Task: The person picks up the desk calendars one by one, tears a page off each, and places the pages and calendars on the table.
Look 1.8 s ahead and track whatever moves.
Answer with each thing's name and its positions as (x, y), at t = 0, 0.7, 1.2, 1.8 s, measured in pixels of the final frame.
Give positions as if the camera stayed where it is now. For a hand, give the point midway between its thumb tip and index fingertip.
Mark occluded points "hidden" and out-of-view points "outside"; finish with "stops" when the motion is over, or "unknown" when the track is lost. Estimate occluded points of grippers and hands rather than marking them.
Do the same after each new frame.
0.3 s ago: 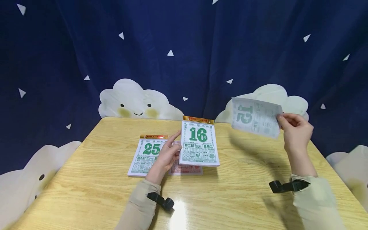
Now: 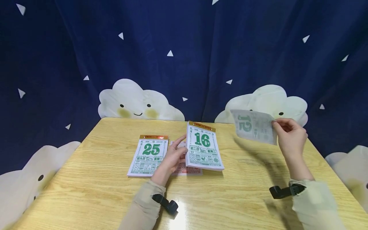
tear-off calendar showing green 16: (204, 146) (211, 152) (216, 154) (219, 155)
calendar page with green 15: (254, 127) (251, 137) (249, 152) (251, 157)
left hand: (188, 143) (198, 147) (203, 149) (206, 154)
right hand: (276, 121) (267, 130) (258, 154) (257, 173)

